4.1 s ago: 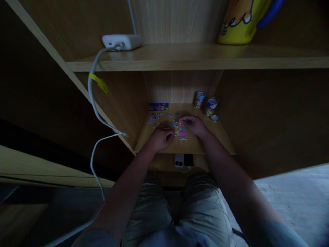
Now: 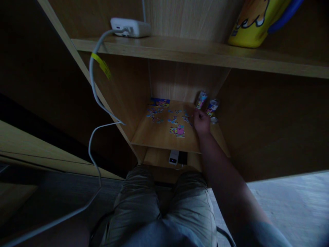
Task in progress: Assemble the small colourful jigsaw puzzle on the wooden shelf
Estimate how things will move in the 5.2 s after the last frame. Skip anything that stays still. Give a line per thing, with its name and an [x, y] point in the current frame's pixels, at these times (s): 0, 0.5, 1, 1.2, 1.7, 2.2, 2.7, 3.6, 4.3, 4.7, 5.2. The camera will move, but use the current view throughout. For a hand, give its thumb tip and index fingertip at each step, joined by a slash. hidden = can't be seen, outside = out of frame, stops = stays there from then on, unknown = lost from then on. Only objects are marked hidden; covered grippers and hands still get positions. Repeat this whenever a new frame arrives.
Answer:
right hand: [196, 110]/[193, 117] [195, 110]/[192, 117] [190, 117]/[188, 117] [190, 119]/[186, 117] [192, 120]/[188, 121] [190, 121]/[186, 120] [195, 118]/[192, 117] [205, 119]/[201, 119] stops

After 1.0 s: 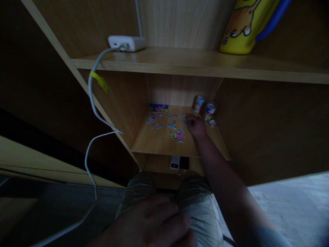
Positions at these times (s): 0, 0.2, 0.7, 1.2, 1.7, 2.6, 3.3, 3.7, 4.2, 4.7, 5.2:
left hand: [182, 243]/outside [174, 190]/[178, 195] [162, 128]/[161, 130] [161, 129]/[159, 129] [160, 128]/[156, 127] [155, 126]/[151, 127] [162, 139]/[161, 137] [165, 138]/[163, 136] [169, 135]/[164, 135] [167, 135]/[163, 134] [163, 136]/[161, 133]
right hand: [190, 122]/[187, 121] [189, 123]/[186, 121] [192, 124]/[188, 125] [190, 125]/[185, 124] [194, 122]/[192, 121] [204, 122]/[200, 122] stops

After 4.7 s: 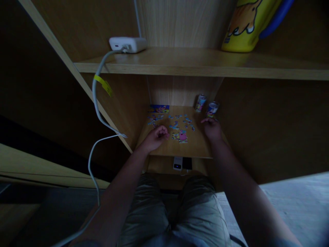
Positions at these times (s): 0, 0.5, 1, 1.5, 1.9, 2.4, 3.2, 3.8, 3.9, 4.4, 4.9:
left hand: [170, 136]/[166, 135] [166, 137]/[163, 134] [163, 137]/[162, 137] [163, 135]/[161, 136] [163, 135]/[161, 136] [160, 136]/[159, 135] [162, 135]/[161, 137] [163, 135]/[160, 136] [163, 135]/[160, 135] [163, 134]/[160, 133] [163, 134]/[161, 132]

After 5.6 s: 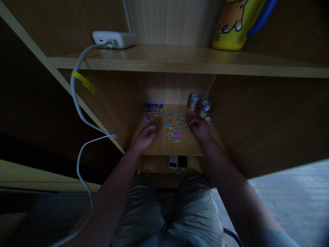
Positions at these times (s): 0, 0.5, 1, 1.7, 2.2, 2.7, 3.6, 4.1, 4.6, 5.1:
left hand: [157, 134]/[152, 135] [156, 135]/[152, 134] [154, 137]/[152, 134] [153, 137]/[151, 134] [153, 138]/[152, 135] [155, 136]/[154, 134] [156, 136]/[155, 134] [153, 125]/[154, 123] unknown

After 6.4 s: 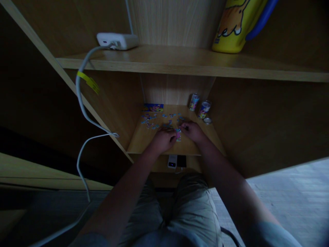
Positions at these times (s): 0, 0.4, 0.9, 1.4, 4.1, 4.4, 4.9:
small pink and blue jigsaw piece: hidden hidden hidden hidden [150, 118] [173, 126] [179, 124]
left hand: [178, 138]/[178, 140] [176, 138]/[177, 140] [177, 137]/[177, 140] [178, 137]/[178, 139] [157, 120]/[155, 121] [173, 124]/[173, 125] [175, 123]/[177, 124]
right hand: [180, 127]/[183, 132] [179, 127]/[182, 131] [179, 128]/[182, 131] [184, 122]/[185, 125] [182, 123]/[183, 126] [179, 125]/[180, 130] [180, 123]/[180, 128]

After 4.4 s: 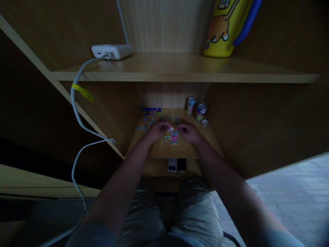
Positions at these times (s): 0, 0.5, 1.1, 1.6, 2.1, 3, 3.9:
small pink and blue jigsaw piece: [171, 129] [177, 127] [179, 128] [177, 134] stops
left hand: [170, 128]/[171, 129] [172, 127]/[175, 127] [174, 138]/[177, 139] stops
right hand: [177, 128]/[178, 133] [177, 127]/[178, 131] [180, 127]/[179, 128] [177, 136]/[179, 135] stops

